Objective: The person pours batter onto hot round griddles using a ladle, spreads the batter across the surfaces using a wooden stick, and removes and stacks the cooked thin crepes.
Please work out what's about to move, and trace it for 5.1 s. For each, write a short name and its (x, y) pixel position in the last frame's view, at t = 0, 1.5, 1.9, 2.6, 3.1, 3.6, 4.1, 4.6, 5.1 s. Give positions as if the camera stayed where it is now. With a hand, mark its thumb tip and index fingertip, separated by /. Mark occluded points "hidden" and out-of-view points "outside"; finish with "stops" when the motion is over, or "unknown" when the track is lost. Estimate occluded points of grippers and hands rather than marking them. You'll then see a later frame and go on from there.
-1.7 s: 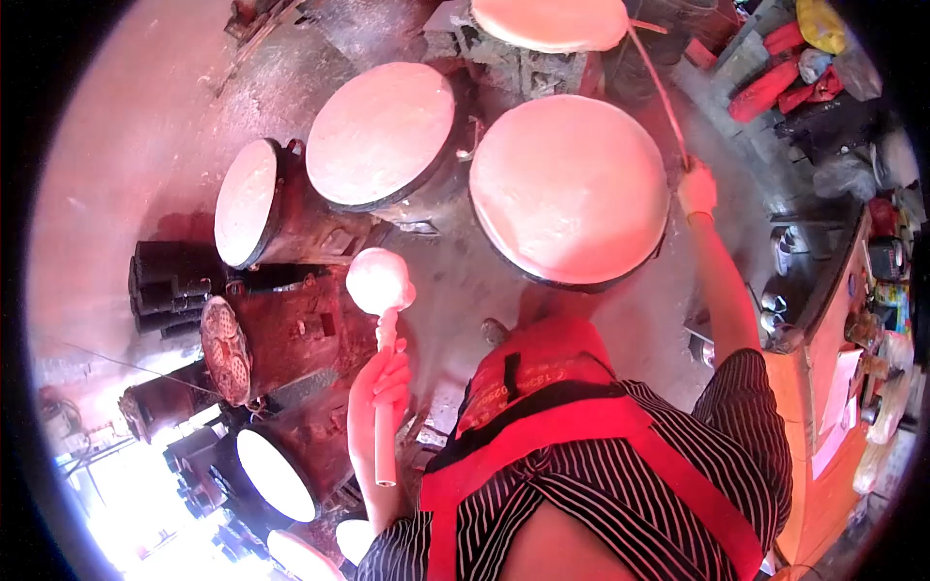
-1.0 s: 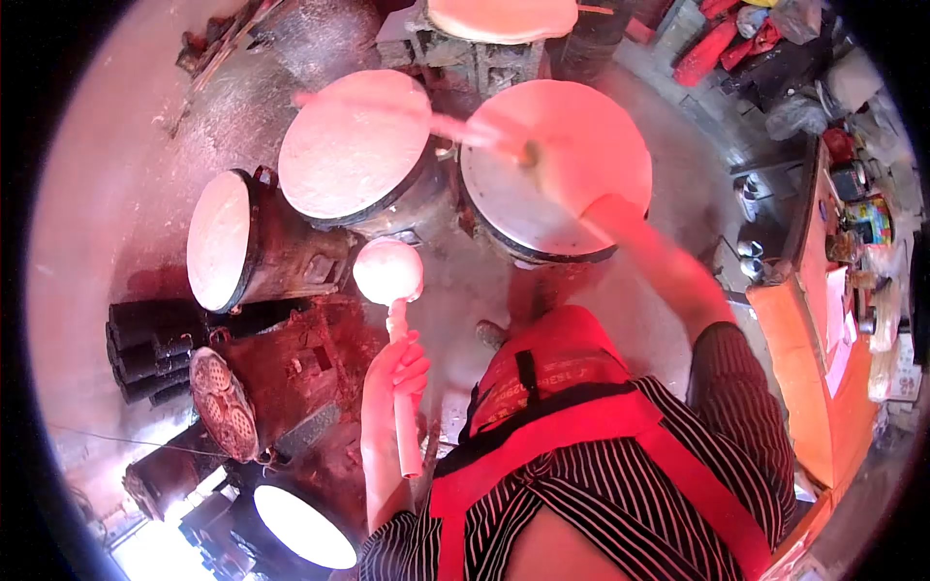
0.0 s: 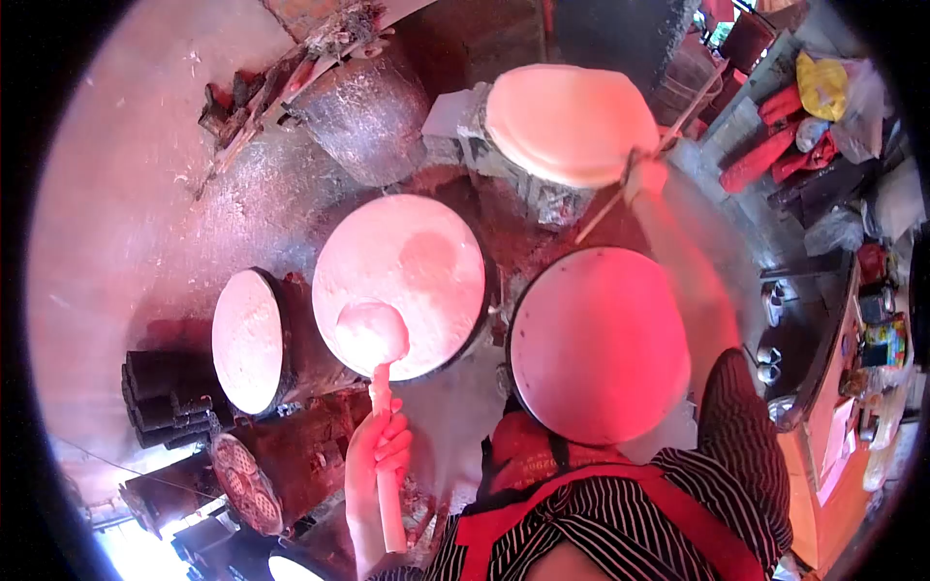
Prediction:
ladle with pale wooden handle: (381, 395) (688, 385) (696, 352) (526, 546) (532, 548) (576, 543) (607, 546) (608, 557) (578, 547)
long flat wooden stick: (657, 150) (734, 397) (716, 397) (642, 384) (649, 401) (688, 361) (701, 350) (662, 380) (664, 441)
left hand: (380, 414)/(395, 404) (688, 401)/(676, 394) (701, 363)/(687, 361) (530, 544)/(548, 542) (535, 550)/(548, 542) (583, 541)/(591, 530) (607, 545)/(614, 532) (614, 555)/(617, 546) (585, 552)/(591, 544)
right hand: (635, 142)/(631, 152) (748, 430)/(749, 409) (712, 431)/(720, 408) (639, 398)/(641, 377) (648, 409)/(646, 389) (683, 375)/(677, 357) (708, 367)/(692, 352) (701, 379)/(687, 376) (703, 458)/(694, 445)

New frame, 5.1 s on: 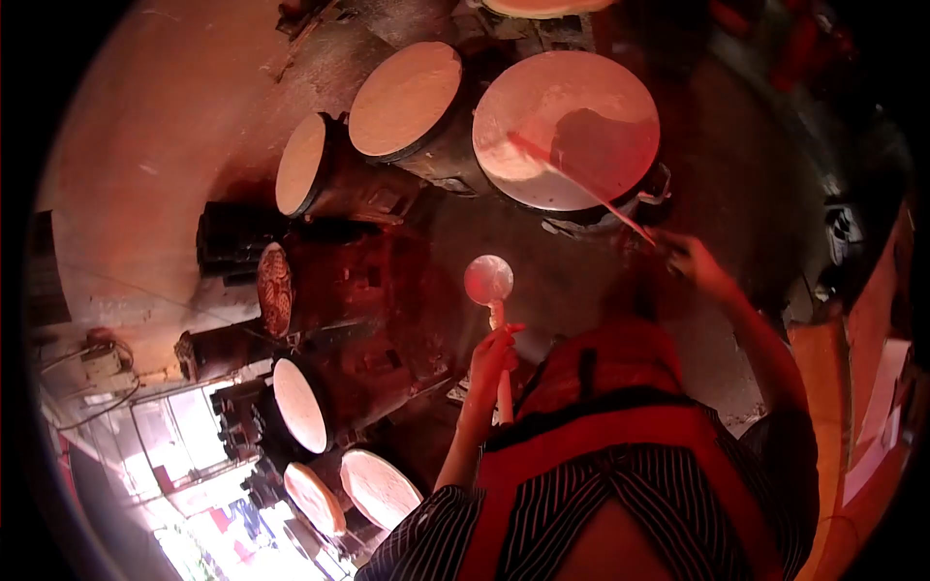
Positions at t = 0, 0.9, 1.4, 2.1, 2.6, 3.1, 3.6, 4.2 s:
ladle with pale wooden handle: (497, 320) (424, 404) (448, 376) (517, 335) (492, 323) (489, 328) (498, 261) (492, 223)
long flat wooden stick: (610, 206) (505, 214) (508, 226) (648, 174) (655, 163) (613, 200) (619, 214) (650, 165)
left hand: (502, 329)/(518, 329) (432, 412)/(445, 410) (451, 384)/(470, 384) (527, 344)/(546, 340) (504, 338)/(515, 338) (503, 342)/(505, 343) (509, 265)/(512, 275) (506, 227)/(507, 230)
right hand: (670, 250)/(658, 231) (494, 239)/(509, 218) (530, 239)/(531, 226) (673, 204)/(665, 193) (644, 187)/(643, 172) (618, 214)/(620, 199) (646, 251)/(644, 231) (648, 199)/(643, 196)

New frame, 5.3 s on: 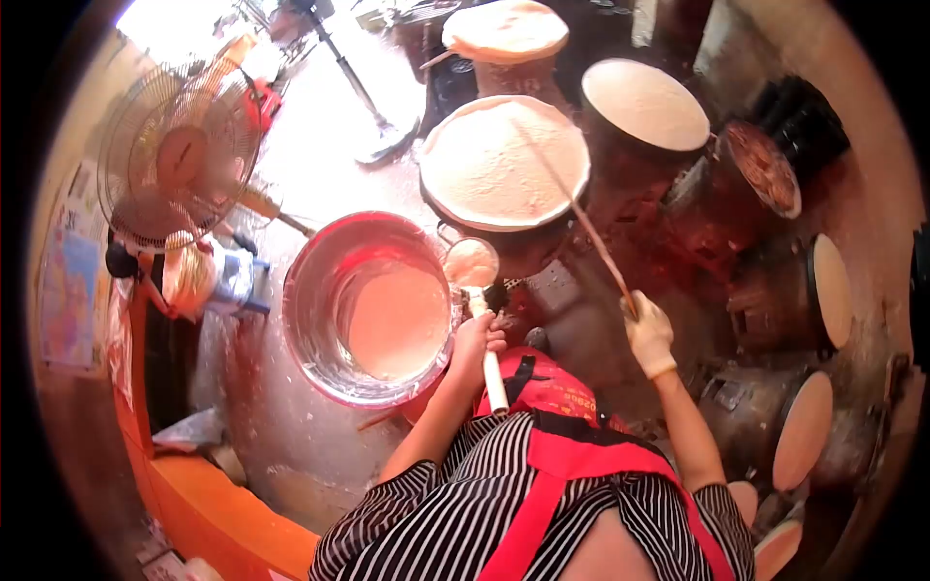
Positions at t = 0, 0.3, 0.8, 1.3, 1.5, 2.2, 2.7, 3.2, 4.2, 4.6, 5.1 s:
ladle with pale wooden handle: (478, 306) (419, 317) (435, 319) (488, 245) (489, 234) (444, 314) (394, 371) (379, 356) (377, 313) (310, 322) (213, 336)
long flat wooden stick: (593, 235) (536, 107) (506, 80) (488, 25) (480, 5) (454, 100) (352, 251) (385, 297) (417, 287) (410, 300) (312, 299)
thin round crepe: (504, 163) (504, 163) (506, 171) (513, 9) (504, 32) stops
left hand: (494, 316)/(490, 322) (431, 318)/(431, 324) (439, 317)/(443, 315) (487, 249)/(493, 242) (490, 241)/(495, 233) (441, 315)/(447, 307) (393, 365)/(392, 365) (381, 351)/(386, 354) (385, 307)/(382, 312) (315, 317)/(317, 326) (224, 330)/(226, 334)
right hand: (629, 307)/(636, 301) (580, 144)/(584, 143) (531, 88)/(533, 88) outside outside (489, 91)/(492, 102) (360, 230)/(357, 238) (415, 254)/(396, 267) (464, 284)/(439, 274) (483, 302)/(445, 282) (367, 310)/(348, 298)

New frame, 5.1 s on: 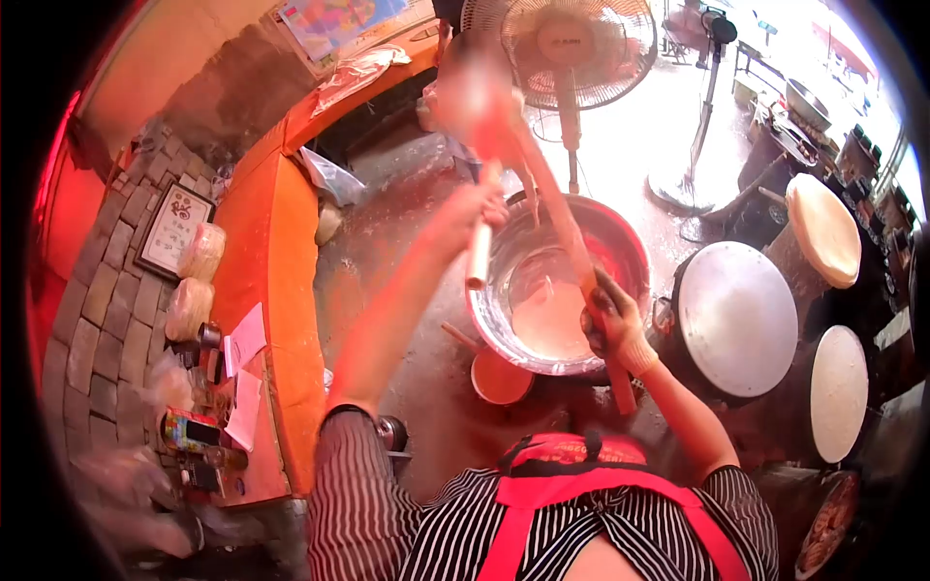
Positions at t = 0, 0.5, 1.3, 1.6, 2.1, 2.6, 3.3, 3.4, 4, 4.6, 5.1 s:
ladle with pale wooden handle: (490, 177) (497, 229) (530, 230) (631, 245) (794, 294) (788, 302) (651, 324) (635, 319) (582, 316) (590, 357) (595, 409)
long flat wooden stick: (574, 247) (607, 321) (641, 293) (698, 295) (828, 340) (777, 403) (752, 367) (742, 368) (743, 372) (763, 377) (771, 364)
left hand: (501, 185)/(499, 188) (500, 223)/(501, 228) (536, 241)/(533, 244) (631, 253)/(629, 252) (781, 308)/(781, 290) (791, 308)/(785, 313) (668, 331)/(663, 335) (648, 333)/(644, 334) (598, 334)/(600, 334) (604, 370)/(602, 376) (612, 414)/(609, 419)
right hand: (596, 299)/(591, 275) (653, 399)/(652, 384) (658, 371)/(665, 336) (703, 378)/(715, 350) (812, 401)/(824, 374) (746, 460)/(756, 450) (740, 387)/(748, 378) (742, 377)/(747, 368) (744, 389)/(751, 376) (762, 382)/(765, 369) (783, 379)/(777, 370)

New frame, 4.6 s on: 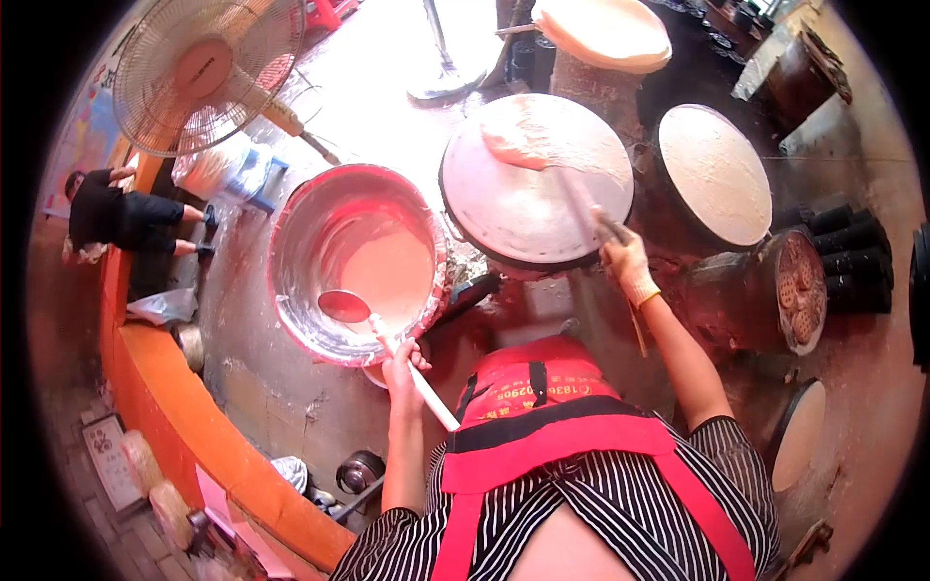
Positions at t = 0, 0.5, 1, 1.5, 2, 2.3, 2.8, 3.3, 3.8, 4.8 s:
ladle with pale wooden handle: (387, 340) (429, 380) (447, 409) (423, 349) (343, 402) (328, 426) (345, 403) (390, 390) (457, 374) (473, 334)
long flat wooden stick: (596, 225) (599, 203) (581, 158) (593, 249) (430, 216) (443, 234) (485, 266) (551, 278) (623, 239) (607, 245)
left hand: (409, 340)/(412, 348) (451, 371)/(453, 377) (478, 401)/(474, 394) (449, 358)/(443, 341) (369, 418)/(361, 398) (351, 437)/(346, 421) (368, 417)/(366, 399) (415, 402)/(415, 387) (482, 384)/(483, 382) (479, 350)/(482, 349)
right hand: (597, 232)/(593, 215) (625, 210)/(613, 203) (618, 185)/(604, 177) (646, 286)/(634, 276) (430, 233)/(430, 228) (436, 242)/(435, 238) (483, 267)/(479, 270) (553, 287)/(545, 285) (636, 260)/(626, 250) (608, 255)/(610, 240)

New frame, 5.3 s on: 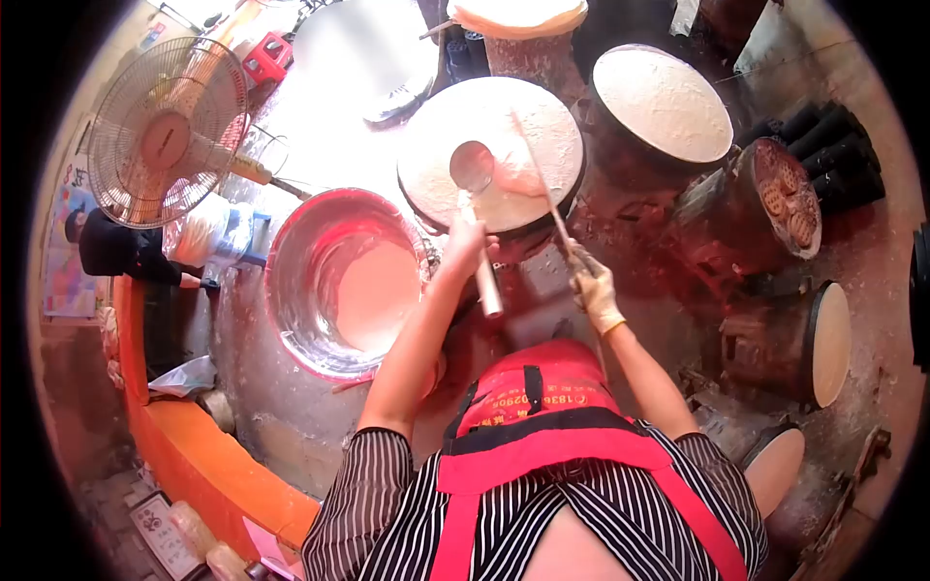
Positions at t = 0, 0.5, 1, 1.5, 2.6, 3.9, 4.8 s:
ladle with pale wooden handle: (469, 215) (422, 260) (411, 295) (765, 390) (835, 330) (875, 278) (862, 270)
long flat wooden stick: (558, 221) (546, 214) (512, 302) (787, 392) (843, 424) (859, 363) (912, 370)
thin round crepe: (773, 472) (773, 472) (773, 472) (773, 472) (773, 472) (798, 342) (856, 340)
left hand: (483, 225)/(480, 222) (427, 263)/(427, 272) (411, 299)/(407, 305) (755, 379)/(759, 401) (834, 327)/(833, 338) (874, 278)/(873, 286) (861, 273)/(859, 281)
right hand: (575, 267)/(570, 247) (565, 257)/(563, 244) (537, 348)/(548, 324) (754, 439)/(749, 443) (826, 427)/(825, 423) (852, 376)/(850, 382) (900, 373)/(902, 366)

